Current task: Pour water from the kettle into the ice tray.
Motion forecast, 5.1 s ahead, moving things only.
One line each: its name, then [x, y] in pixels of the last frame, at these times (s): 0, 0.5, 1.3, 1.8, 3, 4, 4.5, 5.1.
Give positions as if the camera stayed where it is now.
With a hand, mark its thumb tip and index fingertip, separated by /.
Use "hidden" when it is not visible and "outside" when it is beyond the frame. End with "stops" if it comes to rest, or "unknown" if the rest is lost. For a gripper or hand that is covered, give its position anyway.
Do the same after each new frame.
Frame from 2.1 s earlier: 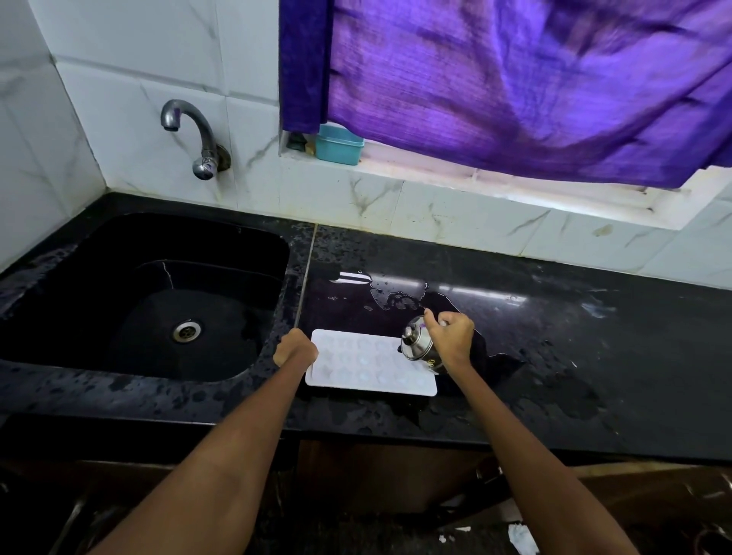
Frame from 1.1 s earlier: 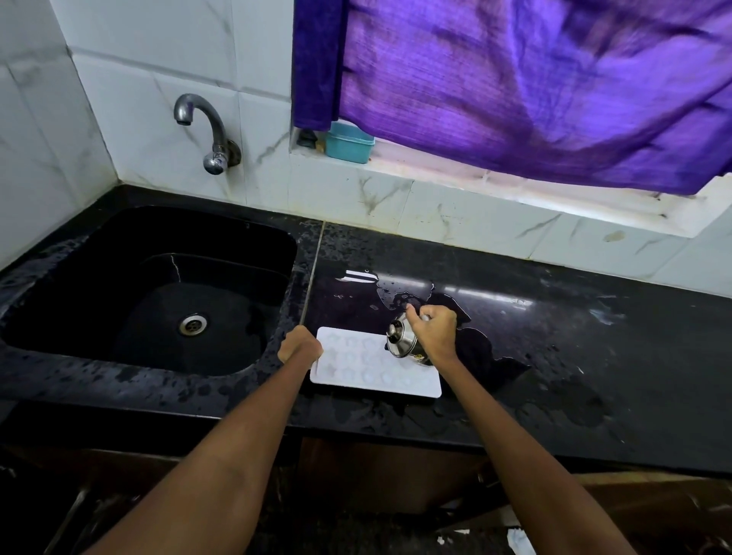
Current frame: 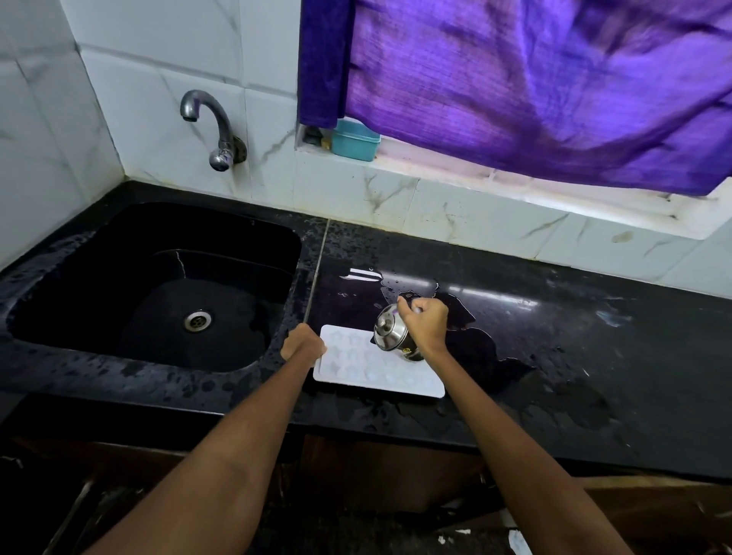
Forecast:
small steel kettle: [397, 331] [389, 333] [392, 326] [364, 330] [365, 341] [388, 344] [379, 349] [384, 348]
right hand: [399, 302]/[422, 317] [389, 304]/[413, 318] [395, 294]/[416, 312] [365, 299]/[386, 317] [365, 310]/[389, 325] [387, 310]/[412, 325] [376, 318]/[400, 337] [383, 317]/[408, 335]

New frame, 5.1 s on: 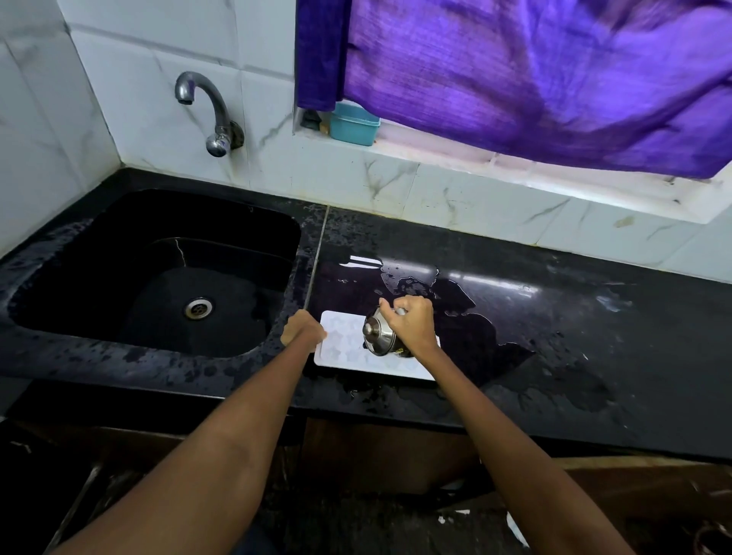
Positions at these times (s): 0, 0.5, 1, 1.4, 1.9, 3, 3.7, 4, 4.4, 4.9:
small steel kettle: [384, 332] [409, 335] [398, 338] [402, 337] [421, 332] [421, 341] [442, 344] [437, 345] [438, 345] [458, 346]
right hand: [383, 301]/[407, 319] [408, 305]/[434, 319] [396, 308]/[419, 327] [400, 308]/[423, 327] [422, 301]/[448, 318] [418, 310]/[441, 331] [443, 314]/[465, 335] [434, 317]/[451, 343] [435, 316]/[454, 342] [462, 315]/[484, 337]

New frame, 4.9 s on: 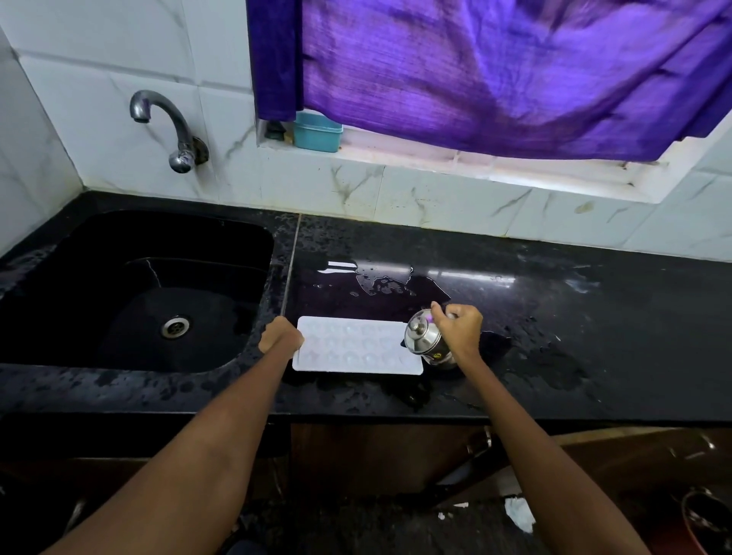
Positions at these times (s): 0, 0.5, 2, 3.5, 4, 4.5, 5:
small steel kettle: [430, 338] [431, 342] [464, 335] [471, 332] stops
white ice tray: [358, 346] [357, 345] [358, 343] [357, 345] [357, 345] [359, 346] [369, 356]
left hand: [293, 341]/[279, 331] [296, 341]/[279, 331] [295, 338]/[279, 327] [300, 340]/[280, 334] [301, 344]/[285, 347] [296, 351]/[289, 351] [303, 361]/[295, 362]
right hand: [432, 308]/[453, 326] [428, 318]/[443, 339] [487, 313]/[485, 333] [429, 328]/[426, 329] [420, 350]/[416, 356] [419, 348]/[415, 348] [430, 354]/[423, 354]

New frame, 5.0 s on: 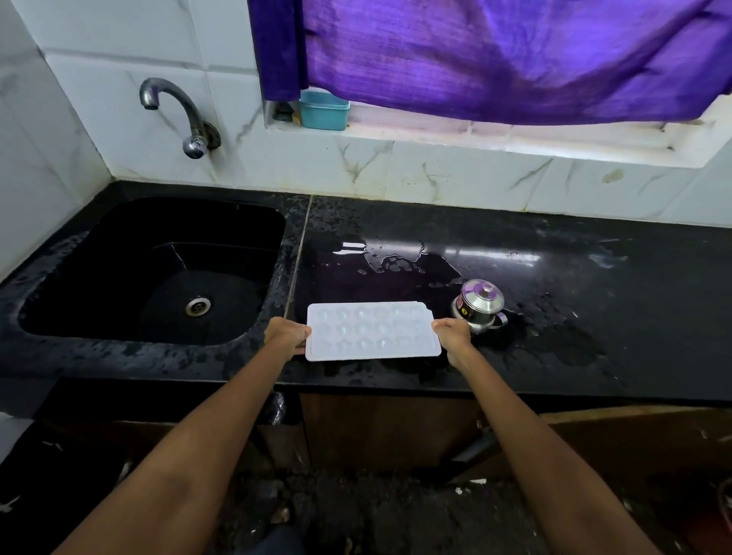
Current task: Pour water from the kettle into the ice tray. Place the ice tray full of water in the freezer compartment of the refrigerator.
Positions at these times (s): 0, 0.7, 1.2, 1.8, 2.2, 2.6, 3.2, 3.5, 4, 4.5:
white ice tray: [373, 331] [411, 366] [479, 452] outside outside outside outside outside hidden hidden
left hand: [308, 335]/[302, 337] [342, 344]/[339, 345] [406, 399]/[406, 395] outside outside outside outside unknown
right hand: [434, 329]/[428, 329] [482, 397]/[473, 396] [558, 544]/[544, 530] outside outside outside unknown

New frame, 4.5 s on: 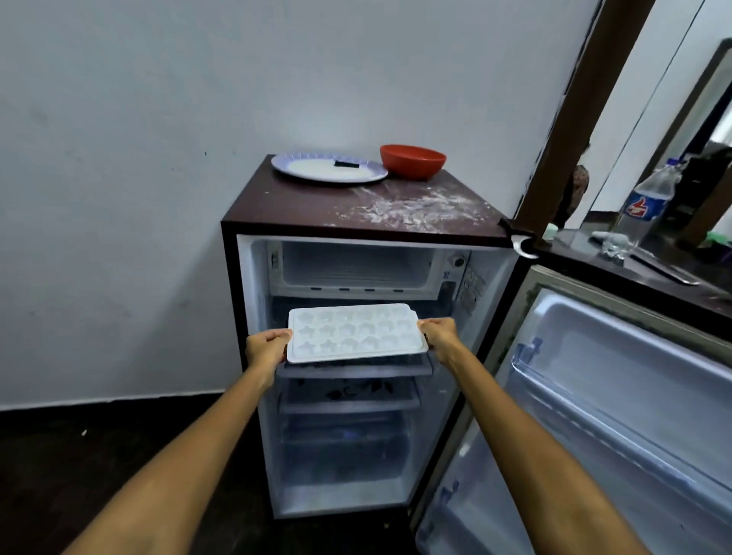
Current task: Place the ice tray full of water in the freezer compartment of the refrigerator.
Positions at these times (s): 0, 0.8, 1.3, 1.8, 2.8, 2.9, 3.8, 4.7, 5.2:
white ice tray: [356, 332] [355, 282] [355, 275] [352, 271] [352, 265] [352, 265] [352, 265] [352, 265] hidden
maroon refrigerator door: [606, 435] [606, 435] [606, 435] [606, 435] [606, 435] [606, 435] [673, 520] outside [371, 417]
left hand: [287, 338]/[287, 335] [298, 265]/[299, 275] [300, 271]/[297, 275] [307, 273]/[316, 279] [482, 461]/[490, 415] [531, 494]/[547, 446] outside outside/[286, 547] outside/[211, 472]
right hand: [419, 333]/[413, 335] [403, 272]/[401, 276] [401, 272]/[402, 275] [396, 279]/[404, 277] [544, 482]/[544, 462] [614, 530]/[613, 507] outside outside [247, 497]/[278, 483]

